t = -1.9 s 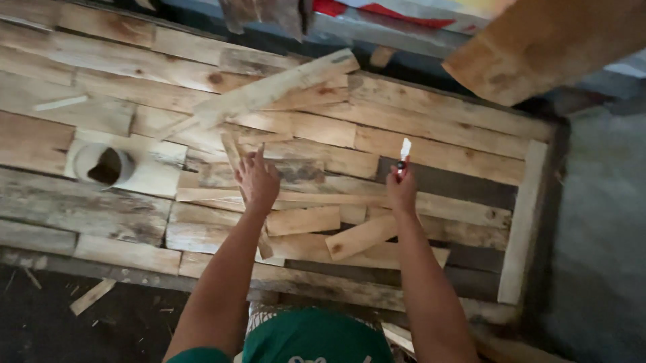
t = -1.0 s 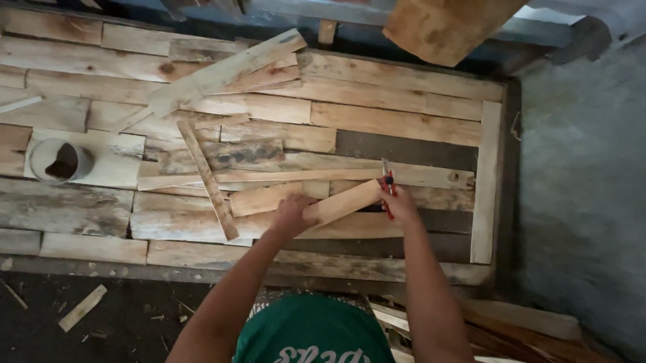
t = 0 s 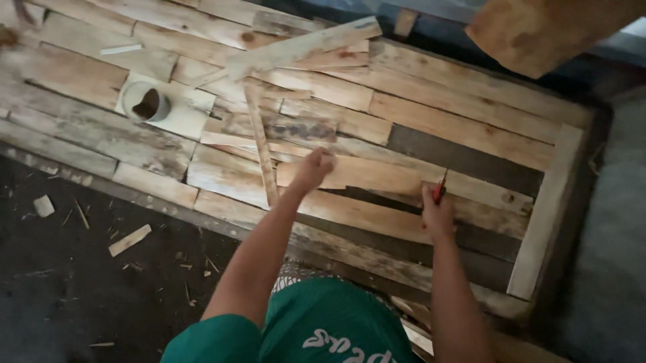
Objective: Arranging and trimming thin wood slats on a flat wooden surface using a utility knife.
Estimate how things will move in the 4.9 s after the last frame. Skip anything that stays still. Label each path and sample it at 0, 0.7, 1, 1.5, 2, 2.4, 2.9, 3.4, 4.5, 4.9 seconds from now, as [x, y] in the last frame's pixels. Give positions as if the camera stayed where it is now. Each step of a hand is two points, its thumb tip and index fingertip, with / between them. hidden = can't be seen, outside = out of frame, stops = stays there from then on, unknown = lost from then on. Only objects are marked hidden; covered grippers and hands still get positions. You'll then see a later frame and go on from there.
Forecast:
red utility knife: [439, 192] [431, 195] [424, 195] [401, 185] [398, 170] [395, 167] [370, 171] [358, 158] [340, 182] [333, 184]
short wood slat with a knot: [373, 174] [363, 181] [354, 183] [326, 179] [331, 128] [324, 122] [289, 164] [279, 124] [268, 113] [268, 113]
narrow mottled wood strip: [261, 143] [261, 143] [261, 143] [261, 143] [267, 146] [270, 146] [243, 138] [241, 139] [229, 133] [229, 133]
short rectangular wood slat: [311, 178] [311, 178] [311, 178] [311, 178] [311, 178] [311, 178] [311, 178] [311, 178] [296, 157] [284, 152]
left hand: [329, 163]/[328, 155] [324, 159]/[326, 159] [314, 154]/[318, 158] [301, 158]/[302, 163] [261, 135]/[262, 136] [271, 151]/[254, 142] [239, 143]/[237, 138] [234, 144]/[234, 137] [275, 154]/[271, 146] [263, 151]/[262, 145]
right hand: [425, 187]/[422, 188] [416, 189]/[415, 189] [412, 187]/[408, 192] [387, 180]/[387, 179] [387, 162]/[387, 163] [383, 157]/[382, 157] [357, 170]/[357, 168] [344, 154]/[344, 156] [334, 190]/[345, 183] [328, 195]/[339, 189]

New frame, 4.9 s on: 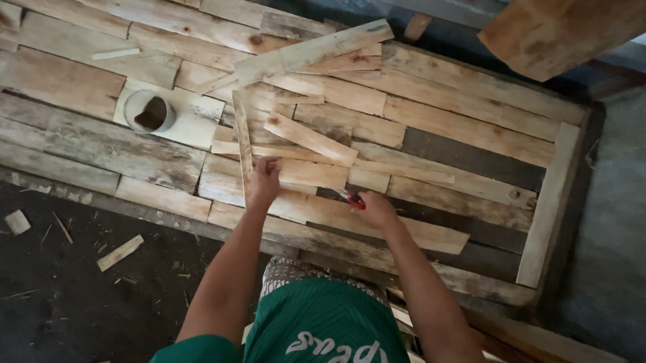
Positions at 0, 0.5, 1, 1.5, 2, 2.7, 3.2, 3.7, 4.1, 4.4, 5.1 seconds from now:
red utility knife: [353, 200] [348, 206] [380, 198] [408, 191] [386, 181] [371, 182] [357, 181] [411, 189] [418, 189] [432, 181] [459, 166]
narrow mottled wood strip: [244, 151] [244, 151] [237, 155] [231, 158] stops
short rectangular wood slat: [312, 174] [303, 170] [287, 170] stops
long wide wood slat: [339, 216] [341, 220] [380, 218] [382, 202] [340, 160] [342, 143] [332, 144] [322, 183] [335, 167] [358, 148] [395, 141]
left hand: [278, 167]/[276, 160] [267, 163]/[266, 156] [257, 156]/[256, 155] [240, 149]/[245, 156] [326, 161]/[329, 160] [331, 150]/[337, 149] [314, 152]/[317, 148] [337, 162]/[333, 159] [369, 153]/[367, 151] [393, 141]/[386, 142] [428, 140]/[421, 135]
right hand: [350, 212]/[359, 204] [347, 220]/[357, 213] [370, 207]/[389, 210] [393, 195]/[411, 197] [373, 188]/[387, 195] [358, 179]/[356, 183] [347, 180]/[339, 180] [402, 182]/[397, 191] [412, 185]/[412, 191] [425, 177]/[422, 182] [457, 162]/[465, 156]

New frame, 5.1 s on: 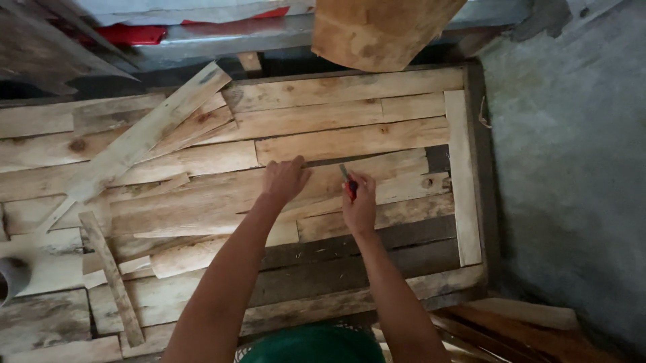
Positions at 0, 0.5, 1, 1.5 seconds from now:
red utility knife: [349, 186] [362, 182] stops
long wide wood slat: [275, 190] [294, 183] stops
left hand: [310, 171]/[303, 166] [329, 168]/[316, 165] [285, 195]/[277, 169] [274, 201]/[272, 171]
right hand: [345, 184]/[352, 173] [358, 179]/[364, 170] stops

